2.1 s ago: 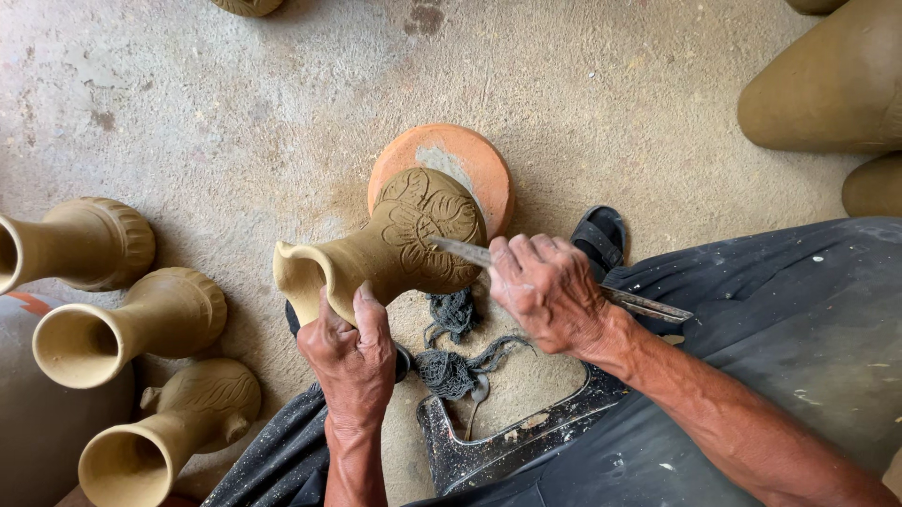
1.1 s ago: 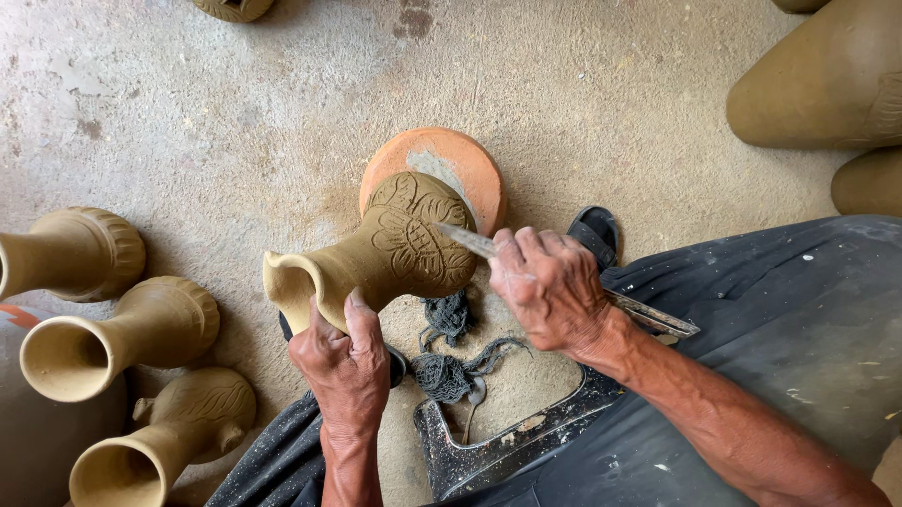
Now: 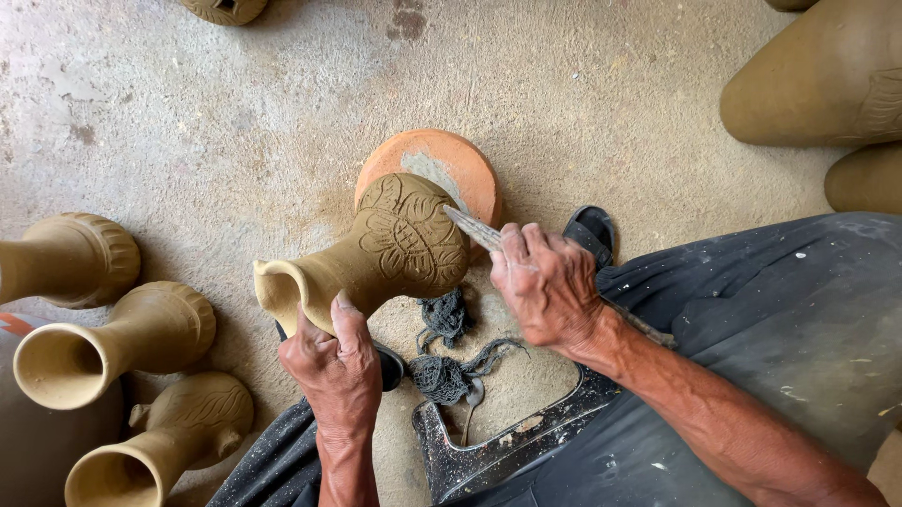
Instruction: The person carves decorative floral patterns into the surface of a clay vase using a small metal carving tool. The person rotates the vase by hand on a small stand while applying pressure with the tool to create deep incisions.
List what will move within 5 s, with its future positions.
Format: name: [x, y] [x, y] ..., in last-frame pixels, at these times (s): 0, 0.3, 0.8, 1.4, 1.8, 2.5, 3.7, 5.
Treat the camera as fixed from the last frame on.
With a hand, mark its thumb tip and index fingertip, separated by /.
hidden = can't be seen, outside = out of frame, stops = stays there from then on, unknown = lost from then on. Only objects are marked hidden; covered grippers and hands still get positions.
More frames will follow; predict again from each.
long pointed metal carving tool: [492, 239] [488, 240] [490, 251] [487, 252] [540, 263] [469, 242] [467, 238] [479, 231]
left hand: [339, 298]/[347, 295] [337, 300]/[344, 292] [326, 297]/[342, 298] [318, 295]/[330, 290] [322, 301]/[324, 298] [278, 285]/[280, 278] [286, 287]/[284, 282] [299, 290]/[295, 292]
right hand: [494, 260]/[506, 241] [493, 258]/[505, 246] [498, 263]/[509, 245] [494, 270]/[505, 243] [516, 231]/[521, 251] [469, 245]/[487, 258] [467, 247]/[483, 248] [481, 236]/[494, 234]

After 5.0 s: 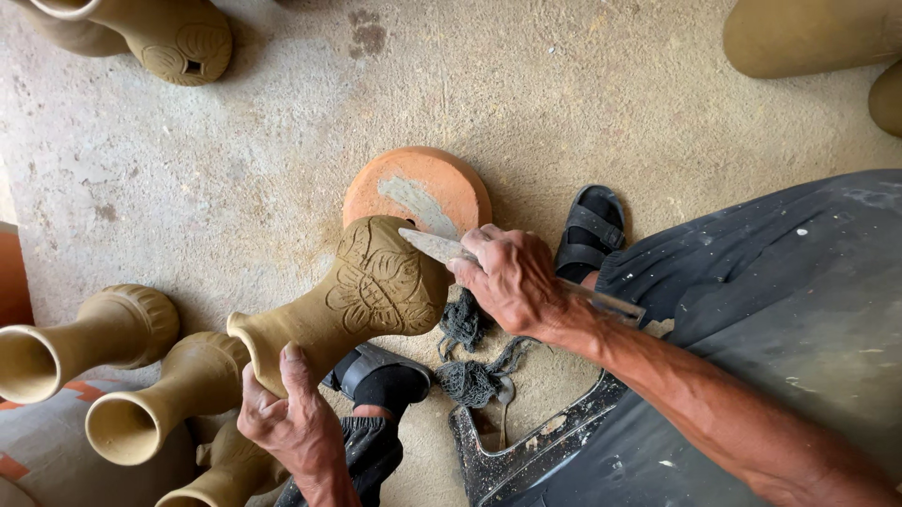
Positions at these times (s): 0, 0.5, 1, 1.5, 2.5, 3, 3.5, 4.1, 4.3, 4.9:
long pointed metal carving tool: [454, 253] [453, 262] [461, 253] [444, 264] [458, 274] [451, 275] [447, 285] [434, 296] [430, 306] [445, 272]
left hand: [287, 349]/[287, 348] [300, 346]/[300, 345] [334, 337]/[321, 334] [344, 336]/[335, 336] [341, 334]/[328, 333] [345, 334]/[333, 335] [345, 335]/[332, 334] [346, 338]/[336, 336] [348, 337]/[335, 336] [365, 334]/[352, 333]
right hand: [456, 260]/[472, 253] [457, 271]/[480, 273] [465, 277]/[485, 271] [453, 278]/[477, 269] [464, 285]/[485, 274] [456, 295]/[476, 281] [453, 304]/[474, 291] [437, 317]/[456, 300] [435, 323]/[456, 311] [449, 292]/[468, 272]

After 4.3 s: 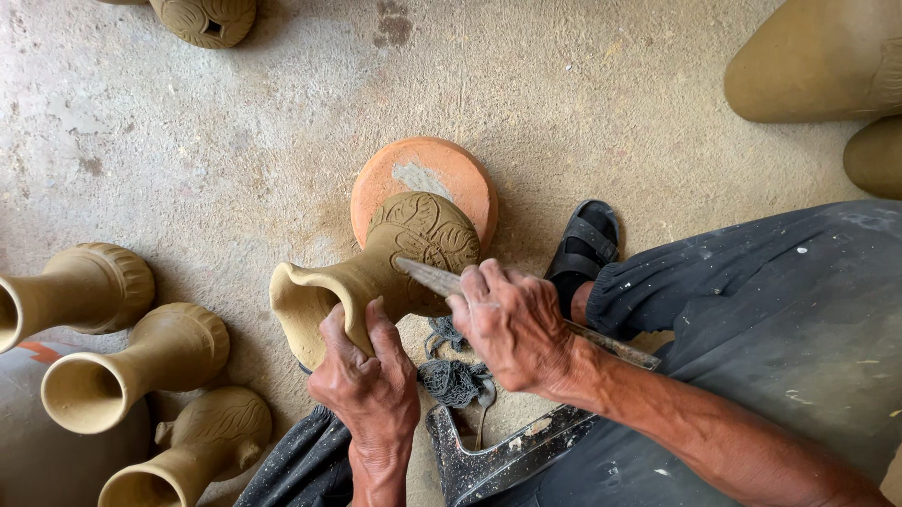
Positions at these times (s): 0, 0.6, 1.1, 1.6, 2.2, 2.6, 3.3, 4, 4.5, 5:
long pointed metal carving tool: [451, 284] [473, 251] [486, 231] [467, 254] [481, 237] [472, 257] [499, 268] [488, 206] [488, 217] [489, 226]
left hand: [372, 302]/[359, 299] [391, 300]/[379, 297] [399, 300]/[386, 303] [403, 300]/[390, 303] [390, 300]/[377, 298] [385, 299]/[369, 298] [386, 295]/[371, 297] [388, 297]/[372, 300] [383, 297]/[366, 298] [379, 297]/[364, 297]
right hand: [455, 301]/[476, 292] [475, 271]/[495, 255] [488, 250]/[506, 253] [478, 260]/[496, 259] [490, 251]/[509, 256] [491, 254]/[479, 240] [501, 287]/[521, 268] [492, 213]/[513, 214] [489, 238]/[508, 228] [492, 240]/[512, 236]

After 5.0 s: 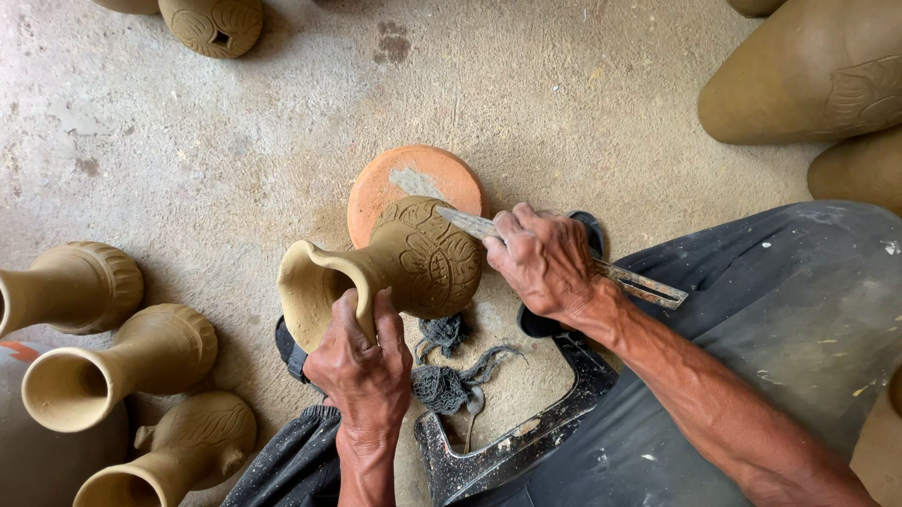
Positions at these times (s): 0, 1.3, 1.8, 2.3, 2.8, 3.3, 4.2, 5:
long pointed metal carving tool: [488, 230] [498, 248] [484, 228] [481, 241] [464, 255] [470, 249] [461, 267] [473, 233]
left hand: [384, 290]/[369, 290] [367, 302]/[369, 304] [353, 287]/[349, 288] [352, 286]/[351, 289] [353, 286]/[352, 303] [353, 285]/[354, 309] [348, 287]/[351, 304] [314, 286]/[320, 283]
right hand: [490, 243]/[509, 239] [479, 220]/[485, 244] [487, 233]/[498, 246] [488, 256]/[501, 247] [480, 270]/[492, 257] [481, 271]/[490, 252] [472, 272]/[486, 272] [478, 241]/[495, 250]

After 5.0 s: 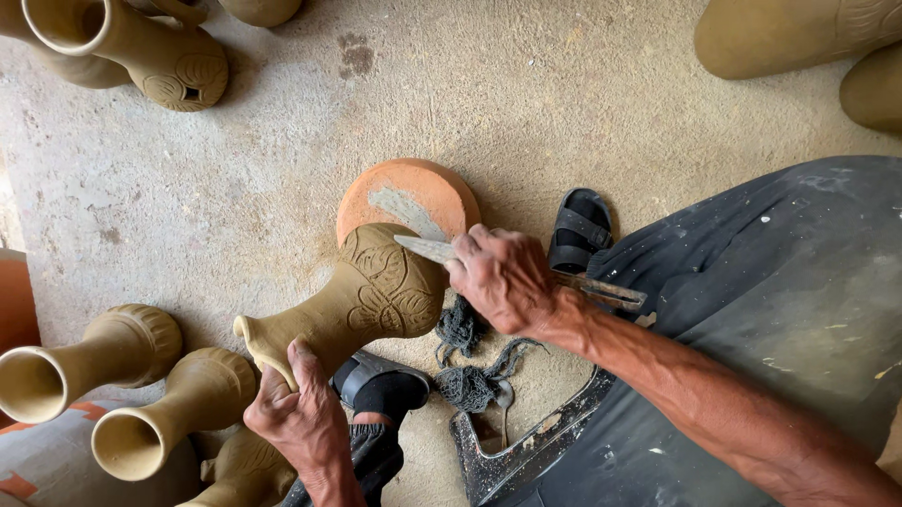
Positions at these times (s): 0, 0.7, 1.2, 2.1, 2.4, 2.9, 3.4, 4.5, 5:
carved clay vase with wavy rim: [350, 301] [349, 300] [347, 299] [345, 299] [347, 296] [353, 299] [362, 300] [359, 315] [361, 315]
left hand: [294, 345]/[304, 337] [291, 346]/[303, 340] [287, 347]/[298, 337] [284, 347]/[292, 337] [289, 348]/[297, 337] [300, 348]/[311, 342] [327, 341]/[339, 345] [381, 336]/[367, 333] [382, 337]/[367, 332]
right hand: [453, 261]/[472, 265] [454, 266]/[470, 257] [450, 257]/[470, 258] [449, 268]/[467, 271] [449, 265]/[447, 258] [455, 256]/[477, 259] [463, 268]/[477, 254] [463, 267]/[486, 260] [456, 271]/[474, 256]

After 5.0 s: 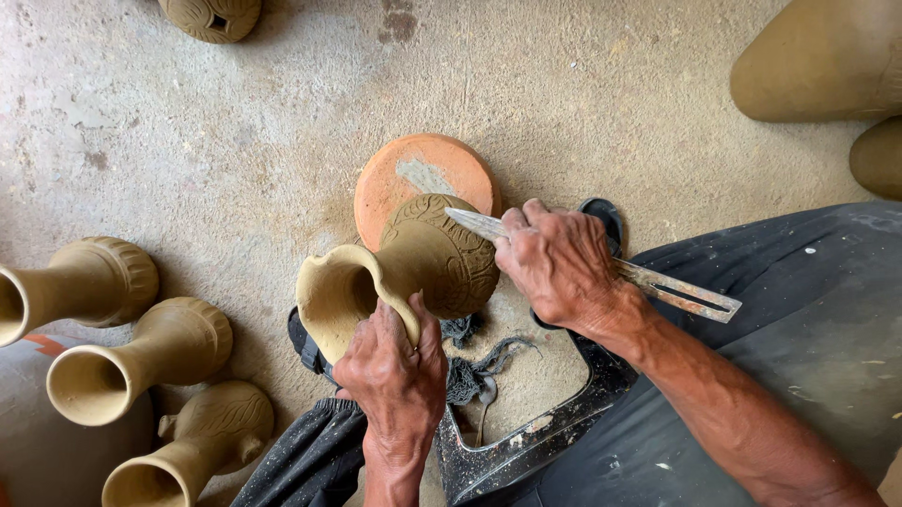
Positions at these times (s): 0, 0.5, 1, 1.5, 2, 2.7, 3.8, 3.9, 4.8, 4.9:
carved clay vase with wavy rim: [400, 272] [400, 272] [397, 270] [391, 266] [391, 268] [404, 273] [391, 263] [388, 265] [373, 260] [373, 259]
long pointed metal carving tool: [496, 230] [496, 229] [494, 229] [484, 243] [502, 230] [505, 241] [488, 200] [488, 205] [487, 217] [486, 218]
left hand: [418, 298]/[404, 290] [416, 296]/[404, 290] [401, 293]/[396, 289] [386, 291]/[383, 296] [380, 291]/[376, 299] [417, 308]/[378, 274] [375, 284]/[370, 281] [376, 289]/[371, 282] [340, 292]/[337, 287] [338, 291]/[335, 283]
right hand: [498, 246]/[515, 236] [500, 247]/[525, 248] [496, 250]/[518, 243] [495, 256]/[515, 247] [503, 247]/[525, 247] [487, 212]/[486, 231] [491, 196]/[501, 216] [495, 209]/[510, 226] [481, 228]/[499, 227] [480, 231]/[499, 228]

